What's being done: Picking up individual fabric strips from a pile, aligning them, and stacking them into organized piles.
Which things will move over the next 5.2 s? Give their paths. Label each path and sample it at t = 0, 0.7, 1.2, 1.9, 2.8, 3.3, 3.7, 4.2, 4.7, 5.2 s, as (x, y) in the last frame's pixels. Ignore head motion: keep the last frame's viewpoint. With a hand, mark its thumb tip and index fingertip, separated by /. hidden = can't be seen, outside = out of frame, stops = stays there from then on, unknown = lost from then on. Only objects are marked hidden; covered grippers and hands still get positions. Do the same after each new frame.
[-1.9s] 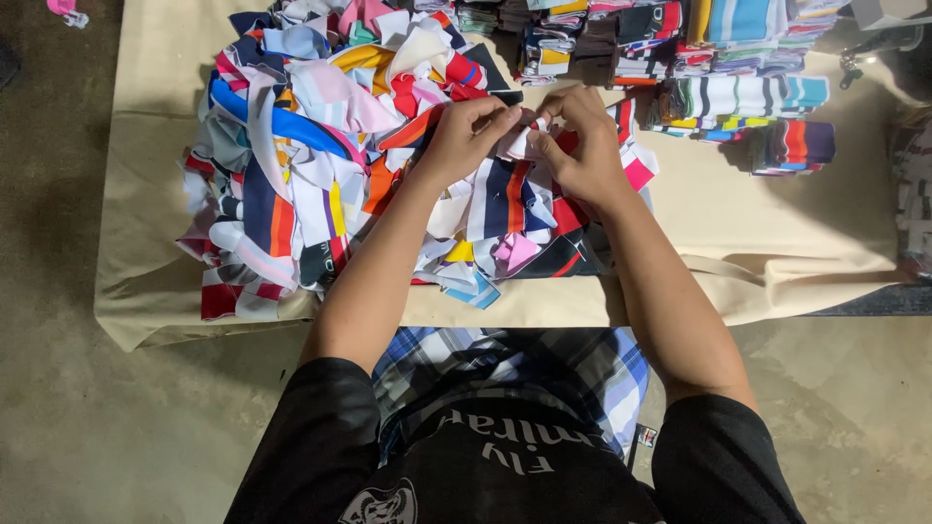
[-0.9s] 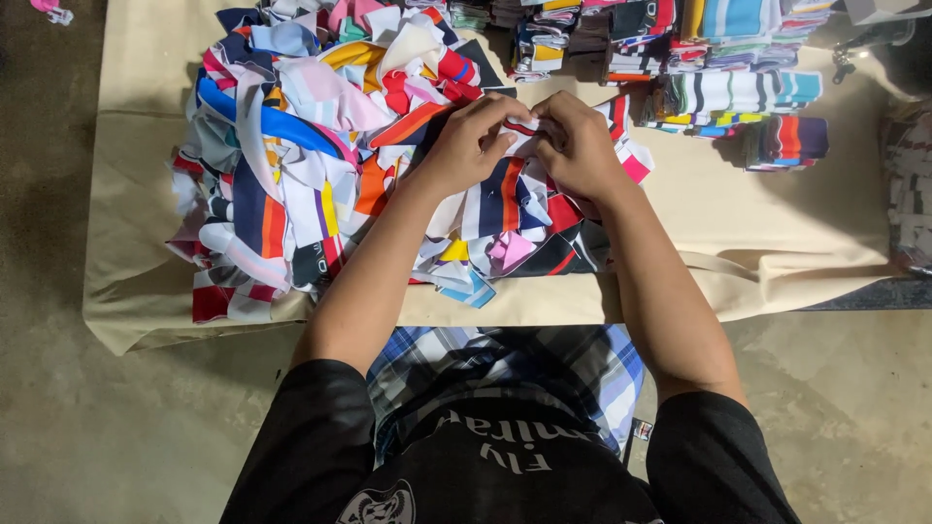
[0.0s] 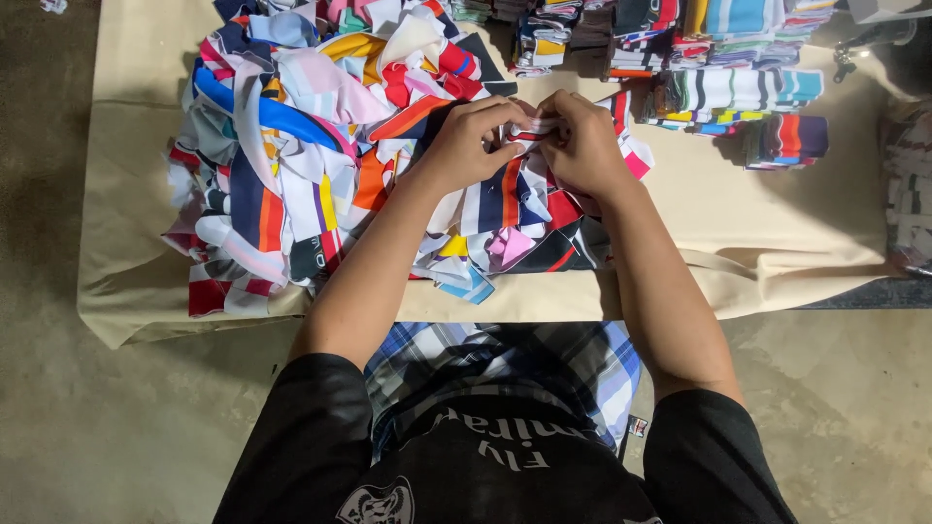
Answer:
white fabric strip with dark red stripe: (530, 134) (531, 129) (533, 126) (524, 129) (529, 126) (532, 132) (527, 116) stops
left hand: (516, 149)/(525, 128) (516, 142)/(518, 126) (515, 134)/(531, 123) (504, 138)/(506, 117) (513, 135)/(519, 112) (527, 142)/(531, 133) (508, 125)/(517, 112) (514, 124)/(517, 96) stops
right hand: (551, 146)/(546, 120) (555, 142)/(548, 115) (554, 135)/(548, 112) (554, 138)/(540, 122) (551, 119)/(546, 107) (548, 124)/(539, 118) (539, 115)/(534, 105) (535, 110)/(527, 102) (526, 129)/(526, 106) (534, 122)/(533, 102)

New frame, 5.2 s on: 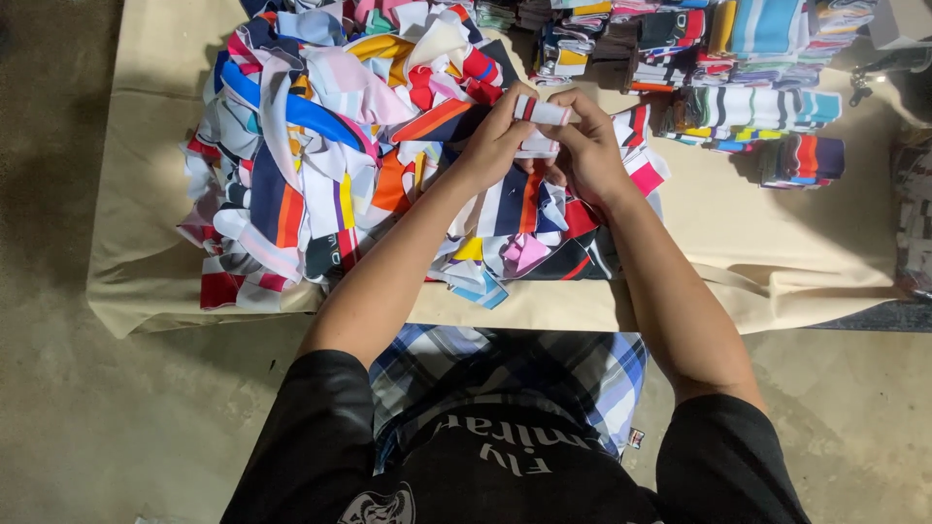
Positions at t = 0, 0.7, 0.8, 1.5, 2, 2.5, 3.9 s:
left hand: (529, 127)/(539, 101) (520, 123)/(534, 99) (520, 118)/(537, 114) (542, 121)/(535, 117) (531, 104)/(521, 110) (527, 106)/(524, 112) (535, 101)/(511, 136)
right hand: (548, 127)/(548, 108) (560, 121)/(539, 118) (558, 120)/(538, 118) (553, 126)/(538, 109) (533, 128)/(531, 107) (536, 120)/(532, 113) (540, 114)/(529, 120)

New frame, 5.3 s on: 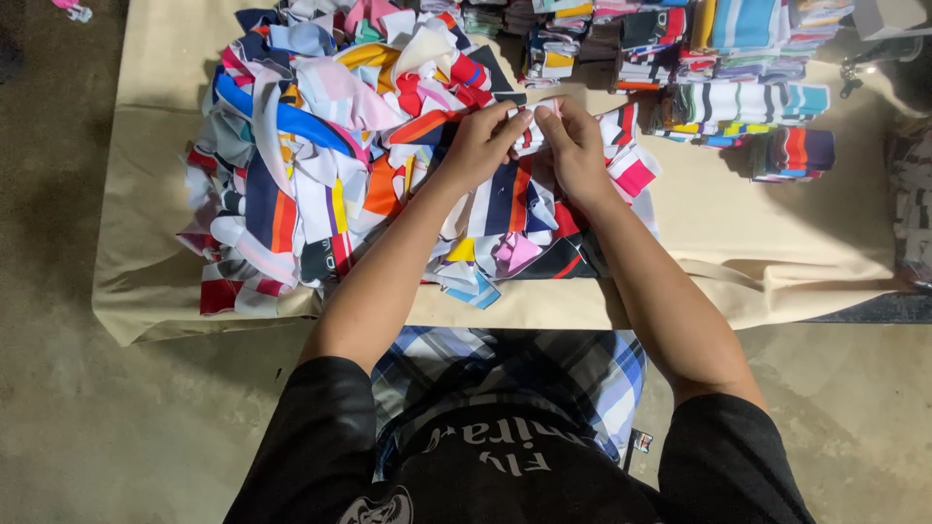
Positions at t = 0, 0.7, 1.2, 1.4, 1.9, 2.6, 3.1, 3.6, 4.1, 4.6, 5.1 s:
white fabric strip with dark red stripe: (534, 127) (536, 120) (538, 110) (548, 119) (694, 165) (710, 171) (716, 167) (720, 166) (722, 166) stops
left hand: (526, 118)/(523, 134) (524, 106)/(525, 127) (531, 120)/(527, 96) (542, 127)/(539, 124) (544, 147)/(540, 149) stops
right hand: (544, 110)/(534, 120) (544, 109)/(534, 105) (551, 107)/(542, 101) (563, 111)/(564, 106) (710, 161)/(708, 164) (729, 177)/(737, 163) (728, 173)/(753, 157) (737, 167)/(753, 160) (721, 202)/(731, 201) (730, 195)/(748, 160) (739, 188)/(739, 167)

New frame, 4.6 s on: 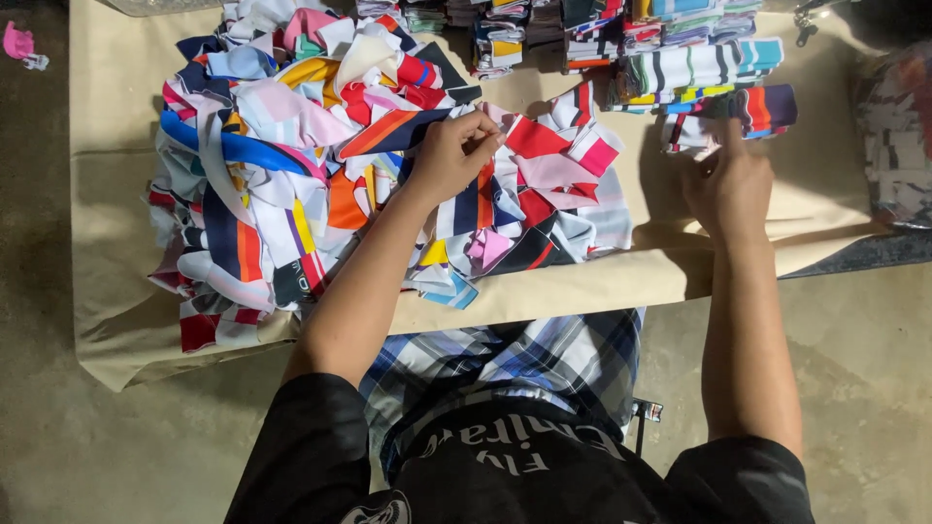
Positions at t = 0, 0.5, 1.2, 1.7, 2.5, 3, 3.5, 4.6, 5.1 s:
pale pink and red fabric strip: (550, 160) (550, 160) (550, 160) (550, 160) (550, 160) (550, 160) (550, 160) (550, 160) (511, 150)
right hand: (694, 164)/(706, 127) (702, 157)/(698, 135) (691, 159)/(676, 143) (687, 151)/(680, 136) (671, 224)/(675, 170) (749, 154)/(750, 101) (758, 132)/(754, 94) (658, 119)/(644, 108) (510, 131)/(505, 123)

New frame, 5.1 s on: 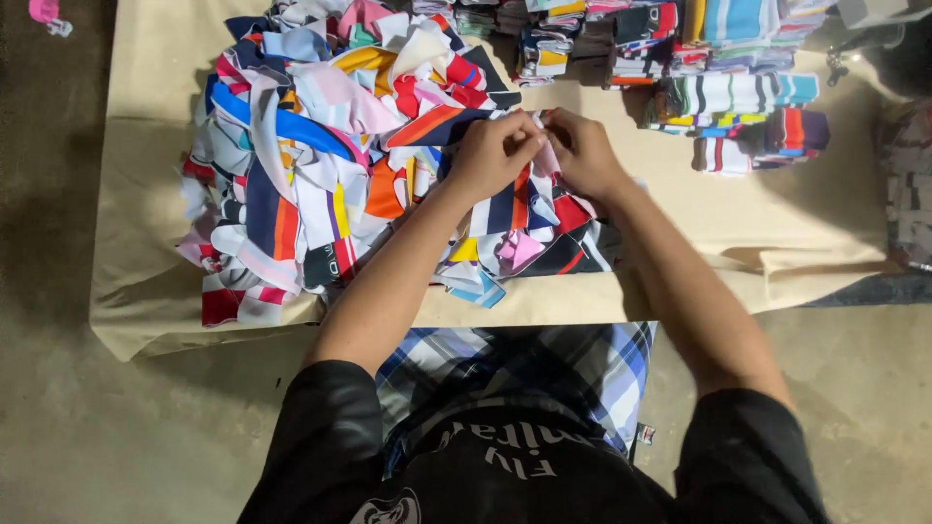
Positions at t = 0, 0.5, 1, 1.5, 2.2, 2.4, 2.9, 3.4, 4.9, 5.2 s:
pale pink and red fabric strip: (546, 154) (561, 148) (538, 131) (563, 115) (519, 150) (520, 138) (584, 113) (532, 115) (545, 128) (552, 129)
left hand: (536, 141)/(540, 142) (535, 157)/(539, 143) (510, 115)/(515, 114) (535, 155)/(510, 156) (517, 152)/(529, 152) (520, 143)/(529, 130) (544, 150)/(545, 113) (496, 101)/(496, 81) (565, 160)/(556, 173) (567, 152)/(545, 185)
right hand: (546, 136)/(541, 128) (587, 100)/(579, 102) (585, 116)/(593, 82) (597, 87)/(586, 74) (523, 155)/(519, 121) (546, 150)/(534, 115) (627, 83)/(625, 70) (564, 125)/(567, 110) (576, 140)/(578, 102) (564, 144)/(566, 106)

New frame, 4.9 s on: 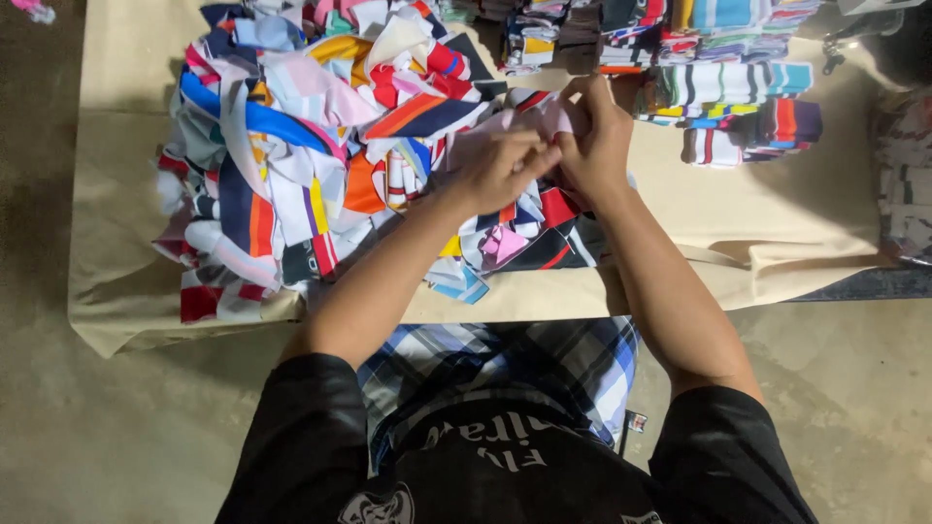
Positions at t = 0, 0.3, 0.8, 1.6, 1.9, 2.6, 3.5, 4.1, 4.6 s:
pale pink and red fabric strip: (534, 122) (542, 123) (533, 118) (524, 112) (492, 103) (523, 120) (513, 124) (517, 120) (500, 118)
left hand: (555, 155)/(546, 168) (557, 147)/(536, 180) (544, 138)/(539, 151) (538, 131)/(527, 144) (487, 100)/(487, 107) (548, 152)/(520, 118) (520, 140)/(528, 112) (537, 108)/(552, 118) (513, 128)/(527, 72)
right hand: (566, 134)/(568, 95) (554, 138)/(556, 100) (537, 127)/(545, 99) (534, 131)/(539, 104) (524, 158)/(516, 121) (560, 140)/(546, 98) (526, 159)/(512, 99) (512, 143)/(527, 162) (531, 153)/(536, 141)

